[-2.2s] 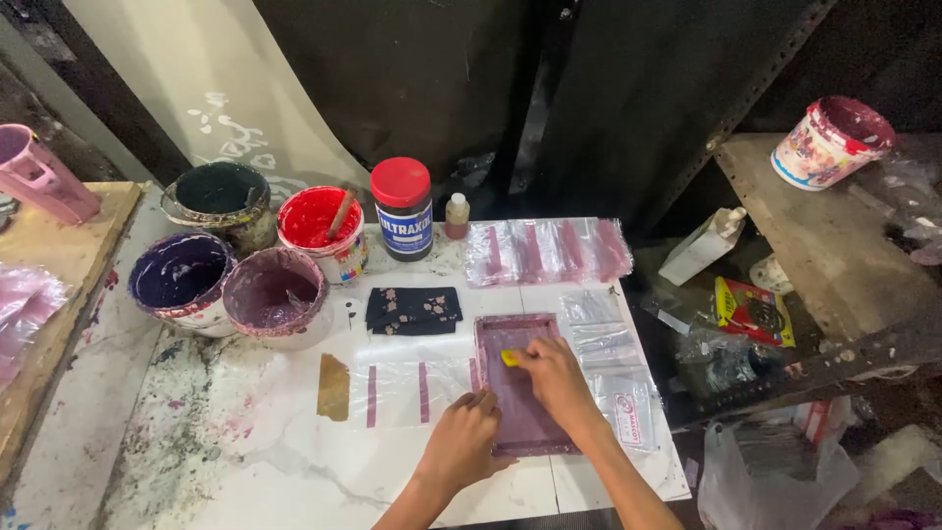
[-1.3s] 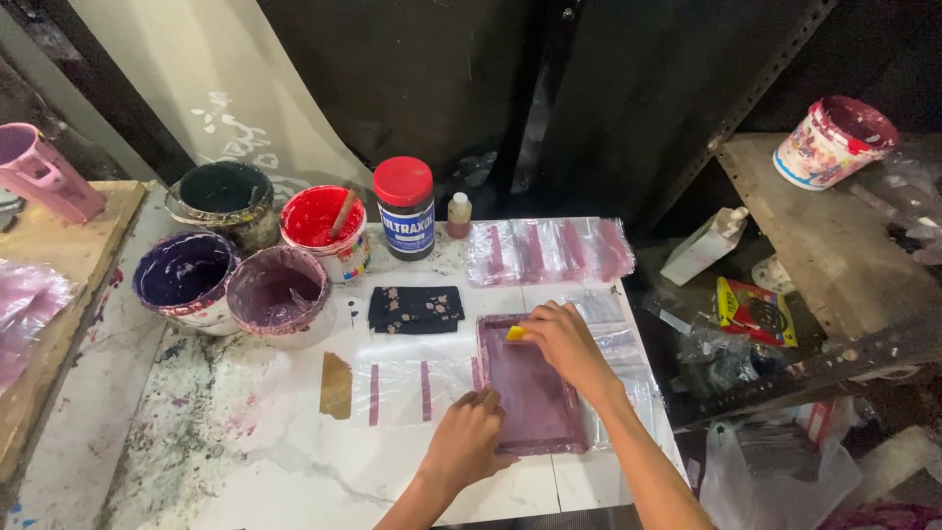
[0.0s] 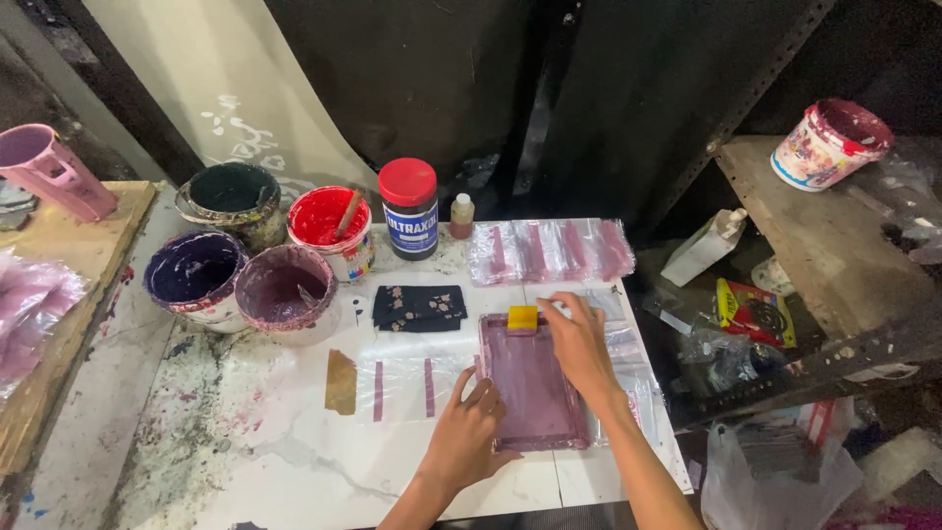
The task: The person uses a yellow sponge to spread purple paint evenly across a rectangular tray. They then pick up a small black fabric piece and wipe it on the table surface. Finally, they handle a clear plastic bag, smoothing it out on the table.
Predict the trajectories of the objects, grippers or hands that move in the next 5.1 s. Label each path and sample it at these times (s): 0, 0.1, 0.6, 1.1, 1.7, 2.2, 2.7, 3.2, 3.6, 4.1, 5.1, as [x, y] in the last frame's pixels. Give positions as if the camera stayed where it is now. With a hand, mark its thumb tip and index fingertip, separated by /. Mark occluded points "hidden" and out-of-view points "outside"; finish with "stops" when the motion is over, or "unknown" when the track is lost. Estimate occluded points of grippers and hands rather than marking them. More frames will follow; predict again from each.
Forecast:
yellow sponge squeegee: [523, 318] [523, 318] [523, 318] [523, 318] [523, 318] [523, 318] [523, 318] [523, 318] [523, 318] [523, 318] [471, 279]
purple rectangular tray (printing screen): [531, 381] [531, 381] [531, 381] [529, 380] [529, 379] [529, 379] [532, 378] [532, 377] [533, 377] [535, 376] [474, 341]
left hand: [521, 456]/[498, 410] [536, 447]/[492, 426] [445, 405]/[456, 402] [449, 406]/[460, 402] [452, 403]/[461, 411] [453, 402]/[462, 410] [453, 403]/[460, 411] [452, 402]/[461, 411] [447, 399]/[457, 414] [484, 389]/[495, 364] [422, 349]/[433, 334]
right hand: [553, 326]/[539, 301] [576, 332]/[560, 311] [568, 386]/[567, 359] [567, 394]/[572, 355] [563, 393]/[570, 355] [563, 391]/[572, 355] [564, 392]/[572, 355] [566, 391]/[571, 356] [568, 388]/[570, 357] [568, 389]/[571, 356] [515, 354]/[515, 330]

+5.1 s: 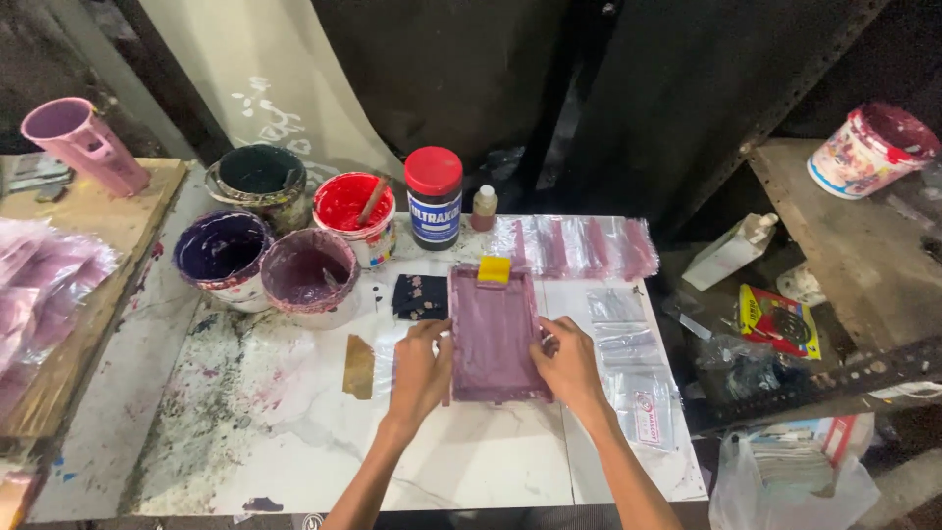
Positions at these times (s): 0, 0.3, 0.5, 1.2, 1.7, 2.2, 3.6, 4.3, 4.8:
yellow sponge squeegee: [495, 271] [463, 253] [446, 263] [334, 336] [306, 334] stops
purple rectangular tray (printing screen): [496, 333] [463, 313] [447, 326] [328, 412] [297, 406] stops
clear plastic bag with purple stripes: [384, 365] [384, 365] [384, 365] [384, 365] [384, 365] [384, 365] [384, 365] [384, 365] [476, 374]
left hand: [442, 338]/[453, 323] [413, 317]/[421, 308] [400, 328]/[404, 321] [272, 386]/[274, 423] [240, 375]/[243, 409] [240, 377]/[244, 408] [425, 300]/[420, 298] [429, 321]/[431, 313] [453, 352]/[457, 344]
right hand: [534, 348]/[535, 325] [502, 327]/[504, 305] [487, 336]/[490, 315] [370, 424]/[372, 413] [334, 410]/[334, 400] [346, 402]/[339, 401] [540, 341]/[535, 335] [557, 351]/[554, 347] [555, 352]/[556, 352]

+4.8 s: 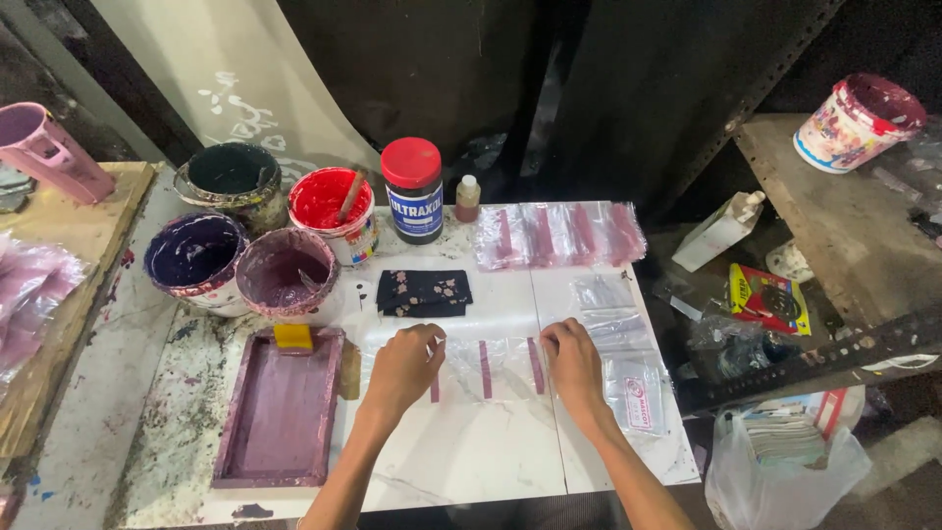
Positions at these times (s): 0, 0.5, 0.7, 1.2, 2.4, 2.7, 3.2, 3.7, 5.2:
clear plastic bag with purple stripes: [462, 370] [475, 371] [481, 371] [493, 375] [455, 375] [454, 373] [456, 370] [481, 360] [565, 225]
left hand: [438, 348]/[442, 339] [466, 345]/[476, 335] [475, 345]/[488, 336] [482, 363]/[513, 333] [477, 338]/[495, 318] [459, 337]/[479, 319] [430, 333]/[444, 319] [407, 334]/[418, 313] [474, 224]/[461, 204]
right hand: [543, 343]/[544, 342] [545, 339]/[545, 338] [544, 343]/[545, 343] [550, 340]/[546, 338] [550, 340]/[551, 326] [550, 340]/[552, 329] [551, 337]/[552, 330] [577, 331]/[581, 322] [649, 222]/[656, 217]

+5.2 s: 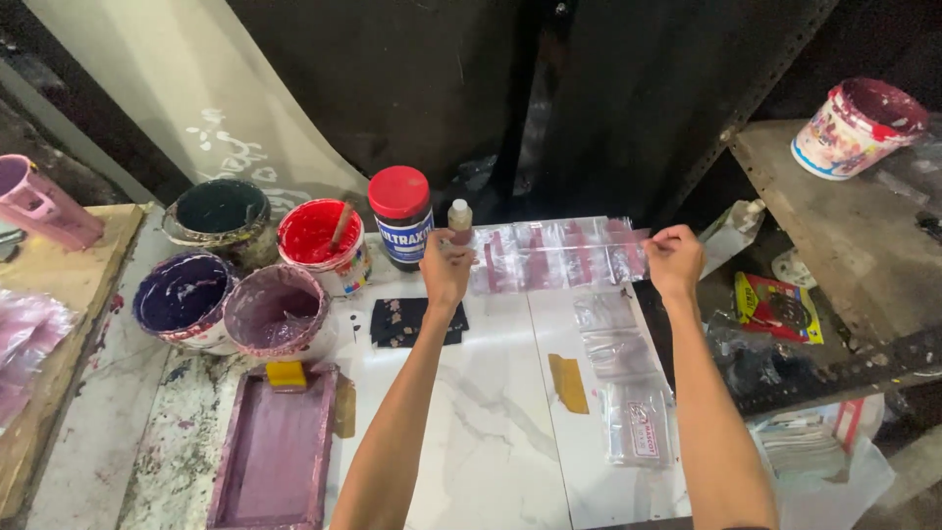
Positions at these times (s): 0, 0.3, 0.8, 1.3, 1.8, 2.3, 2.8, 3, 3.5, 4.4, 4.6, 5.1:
black floral cloth: [412, 322] [412, 322] [412, 322] [412, 322] [444, 322] [468, 358] [523, 410] [516, 372] [506, 468] [465, 415] [461, 414] [460, 425]
left hand: [469, 254]/[455, 234] [479, 247]/[469, 229] [475, 244]/[468, 227] [452, 269]/[455, 257] [445, 328]/[453, 303] [462, 352]/[477, 339] [539, 396]/[558, 397] [528, 356]/[544, 359] [527, 454]/[542, 463] [468, 404]/[479, 387] [465, 405]/[475, 386] [463, 406]/[467, 395]
right hand: [649, 245]/[655, 239] [646, 239]/[652, 235] [643, 233]/[644, 232] [641, 235]/[641, 229] [502, 298]/[496, 291] [520, 320]/[512, 314] [541, 315]/[534, 310] [546, 319]/[539, 313] [547, 318]/[540, 313] [479, 387]/[473, 376] [479, 394]/[472, 380] [465, 425]/[461, 390]

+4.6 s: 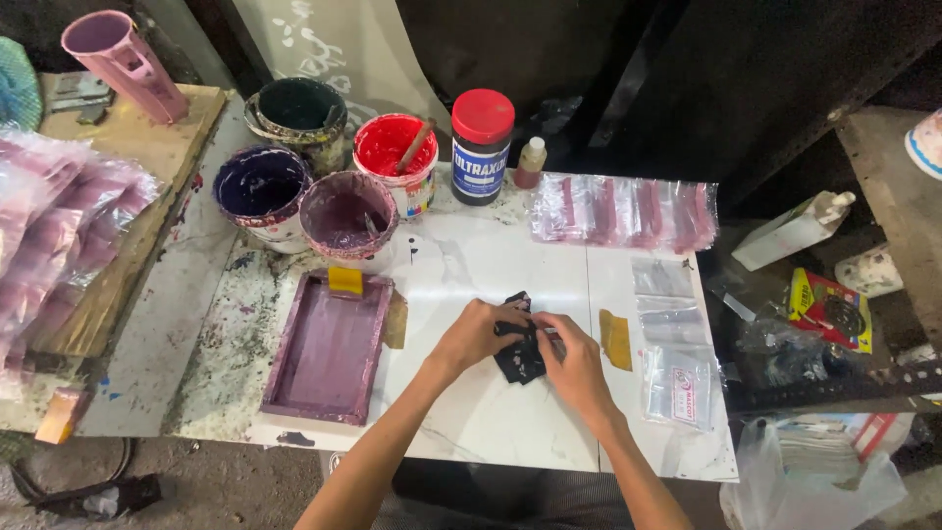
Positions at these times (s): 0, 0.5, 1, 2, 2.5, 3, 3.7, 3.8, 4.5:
black floral cloth: [518, 344] [516, 354] [484, 359] [434, 388] [453, 312] [484, 307] [530, 300] [478, 350] [461, 336]
left hand: [519, 338]/[531, 322] [517, 339]/[521, 330] [490, 316]/[488, 328] [490, 304]/[499, 300] [484, 272]/[500, 260] [491, 261]/[507, 249] [508, 274]/[523, 258] [512, 279]/[527, 262] [490, 254]/[506, 222]
right hand: [538, 330]/[532, 316] [521, 356]/[521, 323] [478, 390]/[464, 368] [448, 398]/[421, 389] [474, 323]/[458, 308] [454, 305]/[465, 316] [534, 325]/[525, 294] [492, 375]/[466, 348] [471, 359]/[450, 337]

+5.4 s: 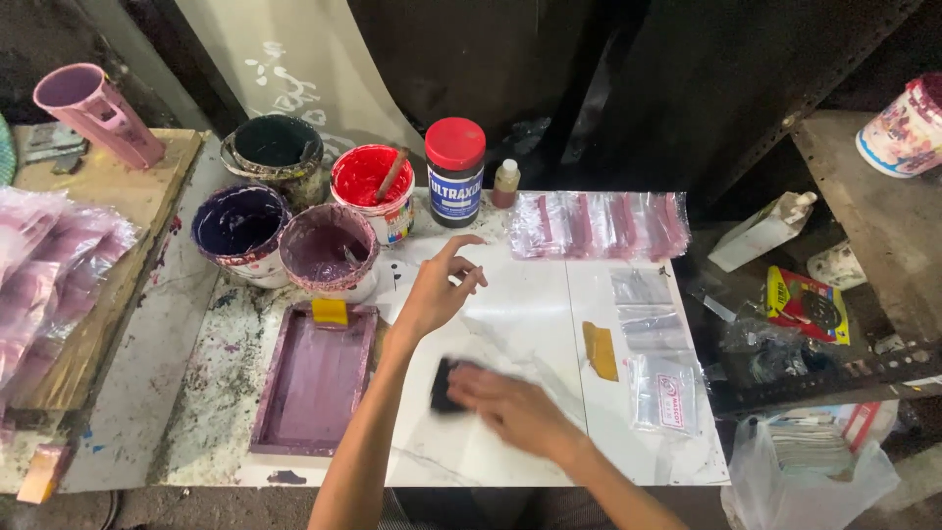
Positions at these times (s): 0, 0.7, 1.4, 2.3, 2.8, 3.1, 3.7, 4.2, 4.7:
black floral cloth: [455, 386] [459, 404] [519, 301] [486, 376] [468, 275] [451, 365] [490, 311] [458, 265] [455, 261]
left hand: [477, 274]/[484, 245] [475, 285]/[483, 256] [464, 309]/[476, 285] [463, 305]/[474, 280] [448, 312]/[457, 282] [450, 312]/[462, 279] [471, 328]/[485, 301] [453, 292]/[453, 269] [446, 288]/[446, 266]
right hand: [476, 408]/[451, 392] [476, 429]/[447, 408] [515, 331]/[511, 299] [491, 414]/[472, 382] [459, 310]/[449, 283] [443, 396]/[445, 395] [489, 349]/[497, 325] [485, 281]/[471, 264] [481, 282]/[472, 270]

